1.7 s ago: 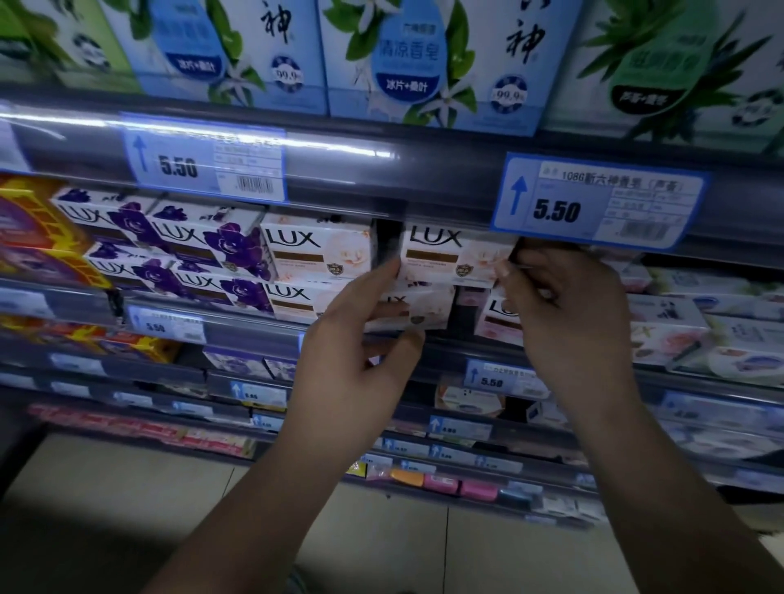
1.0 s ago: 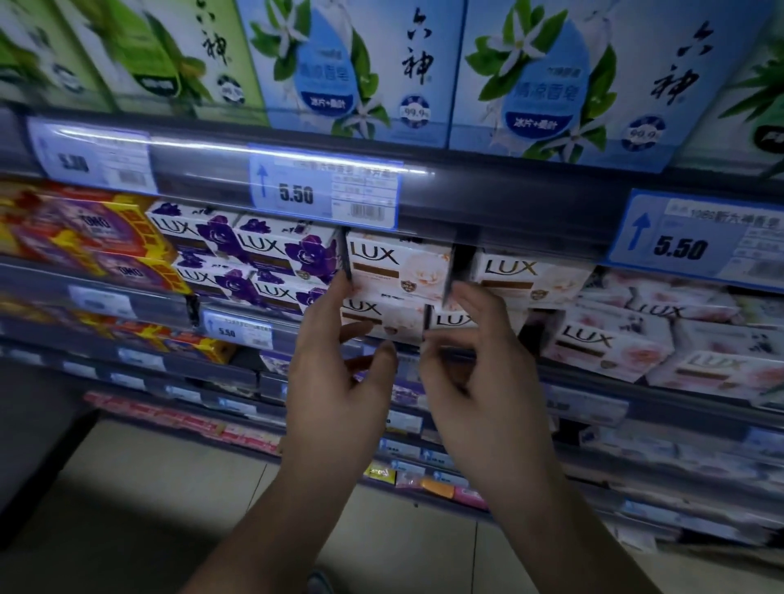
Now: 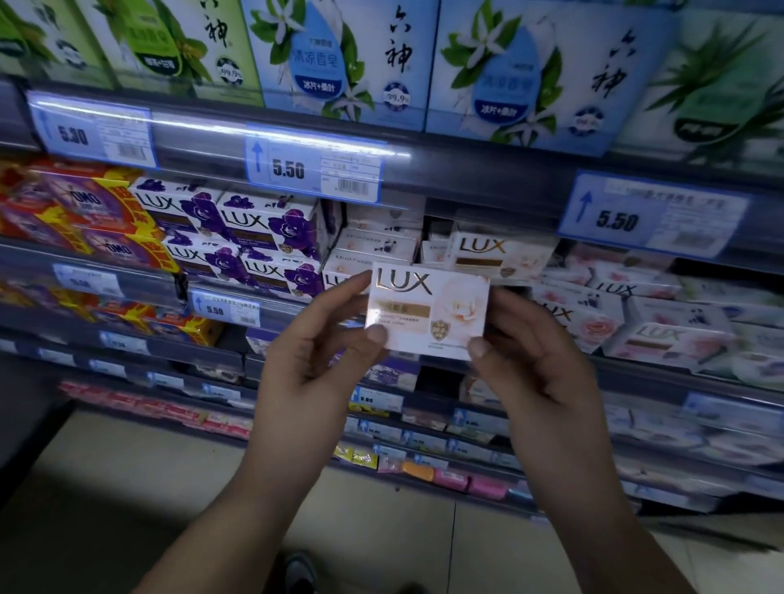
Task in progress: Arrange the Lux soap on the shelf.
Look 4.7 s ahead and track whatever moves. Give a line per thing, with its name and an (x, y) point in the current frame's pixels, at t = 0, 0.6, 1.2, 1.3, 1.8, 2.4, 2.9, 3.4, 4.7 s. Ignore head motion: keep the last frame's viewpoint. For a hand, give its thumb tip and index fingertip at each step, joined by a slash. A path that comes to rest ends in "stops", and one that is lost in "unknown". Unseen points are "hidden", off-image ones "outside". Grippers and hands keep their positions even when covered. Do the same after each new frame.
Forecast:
white Lux soap box: (428, 311) (459, 347) (469, 337) (476, 340) (438, 321) (371, 244) stops
purple and white Lux soap box: (271, 223) (271, 223) (271, 223) (271, 223) (271, 223) (271, 223) (271, 223) (276, 223) (227, 276)
left hand: (382, 333)/(372, 279) (408, 353)/(403, 324) (429, 380)/(397, 315) (442, 391)/(409, 310) (390, 324)/(386, 291) (338, 303)/(326, 245) (305, 308)/(293, 253) (239, 281)/(221, 221) (181, 310)/(129, 191)
right hand: (475, 343)/(482, 294) (529, 349)/(521, 323) (523, 361)/(530, 312) (522, 362)/(530, 326) (499, 333)/(489, 321) (397, 307)/(416, 249) (400, 315)/(405, 271) (255, 293)/(278, 236) (271, 319)/(272, 279)

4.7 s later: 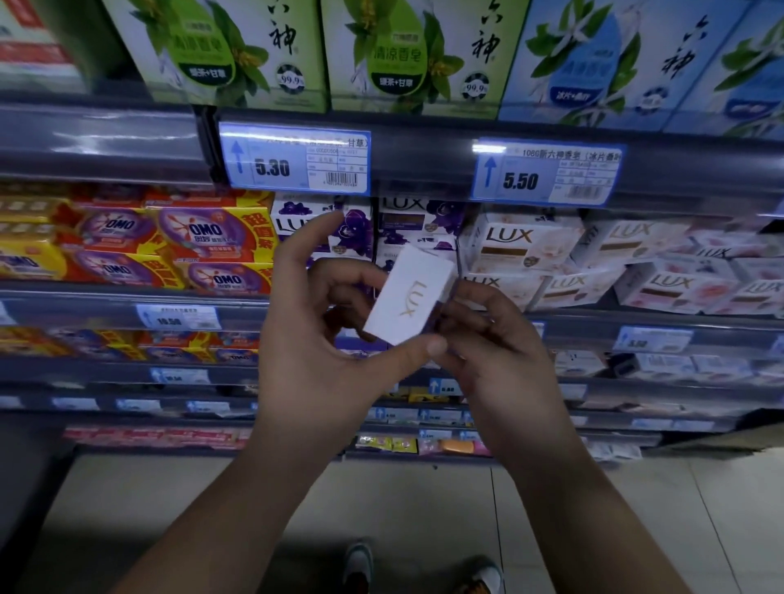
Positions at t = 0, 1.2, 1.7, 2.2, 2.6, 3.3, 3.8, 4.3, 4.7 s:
purple and white Lux soap box: (413, 295) (422, 298) (430, 260) (428, 233) stops
purple and white Lux soap box: (322, 222) (322, 222) (322, 222) (322, 222) (322, 222) (324, 227) (327, 239) (366, 298) (371, 293)
left hand: (434, 338)/(344, 223) (350, 340)/(380, 277) (381, 282)/(376, 260) (380, 293)/(377, 260) (390, 301)/(381, 249) (316, 288)/(282, 226) (317, 315)/(302, 241) (304, 306)/(311, 297) (304, 309)/(308, 279)
right hand: (443, 330)/(441, 291) (456, 327)/(483, 281) (465, 290)/(469, 263) (448, 306)/(453, 267) (435, 311)/(452, 261) (341, 296)/(364, 240) (330, 281)/(360, 266) (422, 303)/(420, 289) (411, 315)/(419, 303)

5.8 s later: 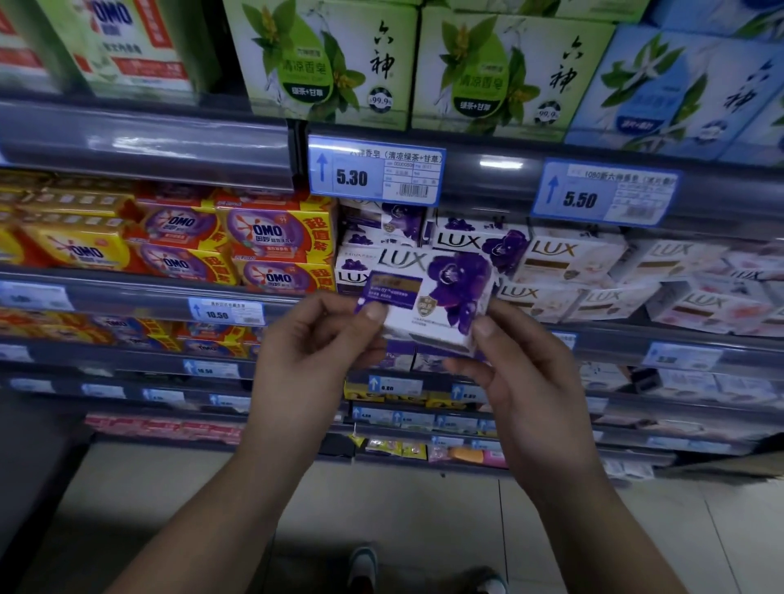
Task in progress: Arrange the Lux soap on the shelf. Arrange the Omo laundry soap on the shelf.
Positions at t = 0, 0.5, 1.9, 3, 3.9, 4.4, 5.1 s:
purple and white Lux soap box: (428, 294) (417, 304) (388, 237) stops
red and purple Omo soap twin pack: (277, 244) (277, 244) (277, 244) (254, 239) (233, 269) (220, 259) (215, 282)
left hand: (370, 311)/(369, 315) (389, 332)/(358, 275) (343, 303)/(333, 240) (199, 255)/(179, 208) (178, 303)/(161, 220) (151, 298)/(138, 190) (120, 277)/(146, 213)
right hand: (479, 321)/(461, 294) (478, 316)/(478, 292) (394, 315)/(400, 268) (281, 301)/(311, 248) (230, 307)/(281, 284) (255, 280)/(285, 238) (237, 307)/(284, 256)

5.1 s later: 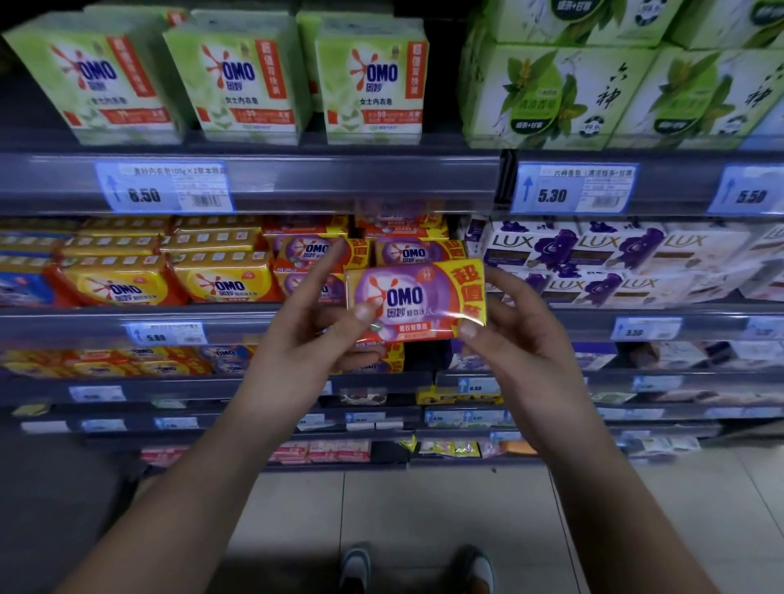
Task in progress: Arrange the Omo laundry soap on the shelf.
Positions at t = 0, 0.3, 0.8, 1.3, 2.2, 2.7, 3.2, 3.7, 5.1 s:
red and purple Omo soap twin pack: (416, 301) (422, 314) (450, 321) (427, 298) (423, 265) stops
red and purple Omo soap twin pack: (314, 266) (314, 266) (314, 266) (314, 266) (314, 266) (321, 269) (312, 276) (313, 292) (341, 296)
left hand: (368, 305)/(350, 245) (386, 335)/(384, 305) (422, 381)/(411, 272) (366, 325)/(368, 289) (376, 256)/(365, 225) (286, 305)/(282, 281) (273, 287)/(267, 281) (278, 313)/(261, 269) (281, 314)/(264, 257)
right hand: (462, 322)/(469, 272) (490, 297)/(460, 310) (492, 326)/(476, 288) (475, 316)/(488, 277) (444, 289)/(472, 234) (341, 339)/(362, 284) (327, 320)/(350, 273) (347, 302)/(354, 307) (373, 333)/(392, 274)

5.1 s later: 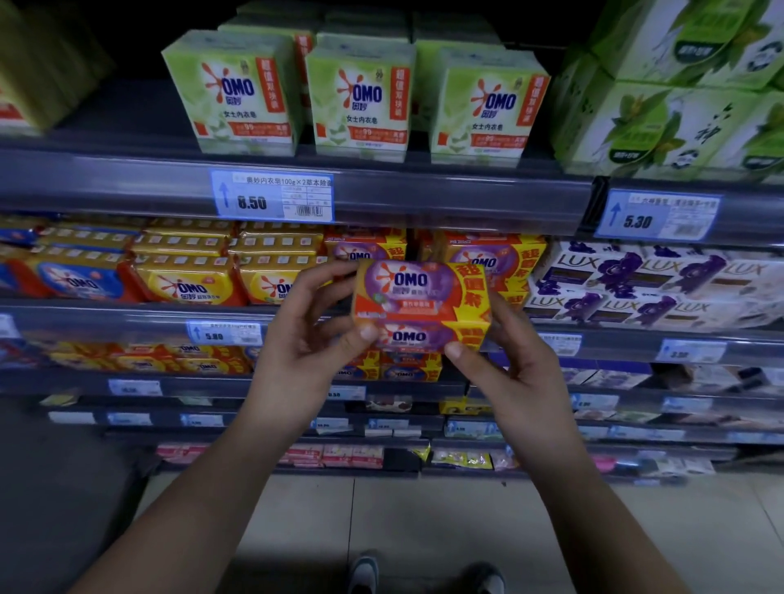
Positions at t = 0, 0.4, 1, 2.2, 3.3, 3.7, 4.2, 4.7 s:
red and purple Omo soap twin pack: (420, 306) (412, 318) (392, 331) (374, 273) stops
left hand: (372, 322)/(355, 266) (346, 302)/(355, 300) (349, 307)/(347, 269) (353, 331)/(346, 282) (253, 313)/(244, 274) (258, 303)/(246, 280) (239, 276)/(230, 253) (204, 289)/(213, 261)
right hand: (454, 345)/(470, 288) (481, 312)/(458, 334) (433, 327)/(433, 295) (385, 331)/(417, 289) (298, 318)/(331, 266) (292, 311)/(312, 271) (310, 313)/(321, 280) (313, 277)/(306, 287)

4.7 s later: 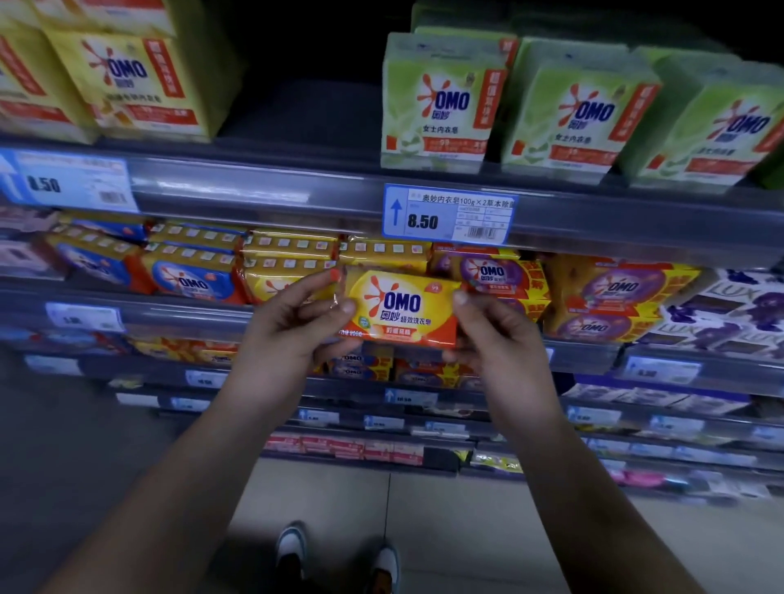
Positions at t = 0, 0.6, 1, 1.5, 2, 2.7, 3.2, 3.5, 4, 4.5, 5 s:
yellow Omo soap bar: (401, 307) (413, 315) (405, 320) (392, 303) (382, 292) (395, 294) stops
yellow Omo soap bar: (282, 280) (282, 280) (282, 280) (282, 280) (282, 280) (282, 280) (282, 280) (293, 284) (296, 285) (286, 322) (350, 343)
left hand: (346, 305)/(342, 272) (334, 295)/(340, 303) (322, 304)/(342, 299) (332, 317)/(331, 300) (325, 310)/(321, 284) (373, 347)/(345, 276) (349, 346)/(336, 290) (264, 336)/(244, 290) (258, 332)/(243, 298) (222, 330)/(219, 325) (275, 338)/(295, 330)
right hand: (458, 299)/(446, 307) (479, 309)/(481, 317) (467, 319)/(464, 296) (457, 327)/(455, 298) (447, 318)/(448, 282) (420, 346)/(446, 290) (415, 349)/(423, 317) (313, 348)/(331, 296) (319, 341)/(338, 292) (342, 322)/(333, 307) (414, 337)/(407, 322)

